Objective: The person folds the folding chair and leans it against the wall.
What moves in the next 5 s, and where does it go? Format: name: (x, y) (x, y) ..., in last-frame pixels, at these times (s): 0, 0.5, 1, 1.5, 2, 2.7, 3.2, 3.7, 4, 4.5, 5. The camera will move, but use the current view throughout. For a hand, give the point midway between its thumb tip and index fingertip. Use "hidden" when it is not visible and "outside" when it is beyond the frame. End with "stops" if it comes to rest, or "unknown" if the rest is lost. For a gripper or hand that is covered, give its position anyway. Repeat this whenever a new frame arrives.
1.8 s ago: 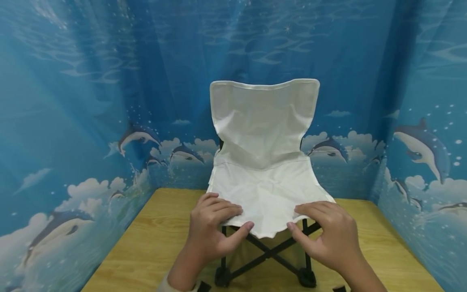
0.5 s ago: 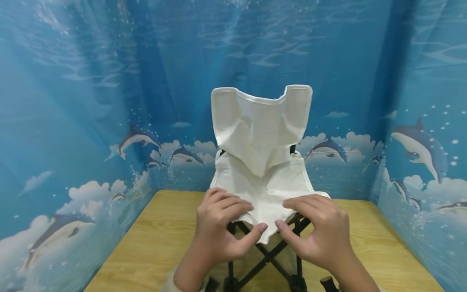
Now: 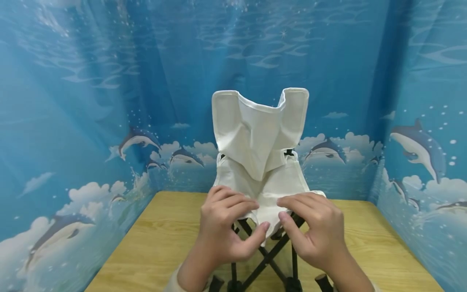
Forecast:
left hand: (264, 214) (262, 210) (250, 210) (245, 213) (240, 215) (244, 208) (255, 202) (260, 200) stops
right hand: (279, 208) (284, 202) (296, 206) (306, 205) (303, 208) (290, 206) (277, 202) (273, 201) stops

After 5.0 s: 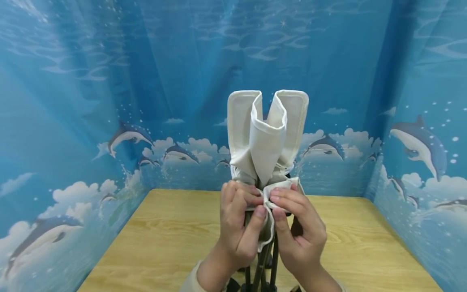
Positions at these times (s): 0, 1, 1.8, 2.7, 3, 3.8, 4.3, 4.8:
left hand: (261, 205) (253, 206) (227, 216) (241, 235) (240, 239) (238, 243) (240, 248) (242, 254)
right hand: (274, 205) (273, 211) (299, 225) (283, 242) (277, 244) (272, 250) (270, 253) (265, 260)

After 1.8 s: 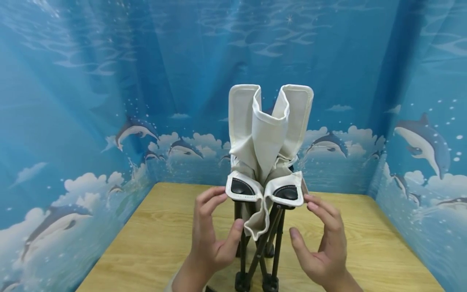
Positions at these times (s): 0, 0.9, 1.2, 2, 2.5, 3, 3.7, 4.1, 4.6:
left hand: (232, 207) (244, 227) (244, 230) (242, 235) (243, 240) (245, 246) (249, 262) (249, 267) (249, 272)
right hand: (301, 216) (285, 234) (280, 237) (274, 242) (272, 246) (267, 252) (265, 261) (265, 270) (265, 279)

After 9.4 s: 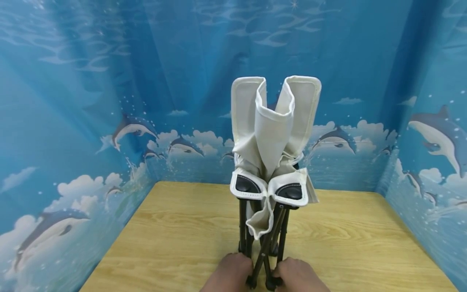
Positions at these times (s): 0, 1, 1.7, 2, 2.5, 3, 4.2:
white folding chair with black legs: (269, 180) (268, 179) (268, 178) (267, 176) (267, 174) stops
left hand: (246, 283) (245, 281) (246, 281) (246, 279) (246, 274) (246, 272) (246, 269)

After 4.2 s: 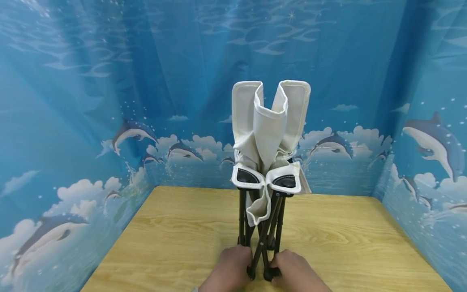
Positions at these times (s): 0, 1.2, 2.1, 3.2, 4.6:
left hand: (245, 273) (245, 268) (245, 266) (246, 264) (246, 258)
right hand: (272, 282) (273, 274) (272, 270) (272, 267) (271, 261)

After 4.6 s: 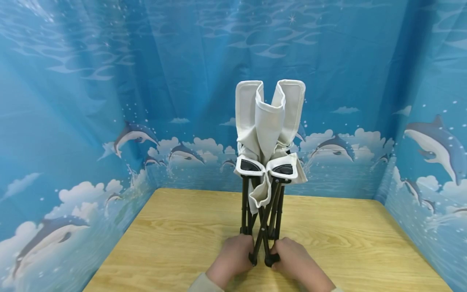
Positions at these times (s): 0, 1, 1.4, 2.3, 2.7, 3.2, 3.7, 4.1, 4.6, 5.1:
white folding chair with black legs: (266, 168) (266, 166) (266, 165) (267, 163) (266, 162) (266, 161) (266, 161) (265, 161) (266, 158) (266, 156)
left hand: (247, 261) (248, 258) (248, 256) (250, 253) (250, 249) (250, 248) (250, 248) (250, 246) (250, 242) (250, 239)
right hand: (272, 264) (272, 261) (272, 259) (271, 255) (271, 251) (272, 250) (272, 250) (271, 249) (271, 245) (271, 242)

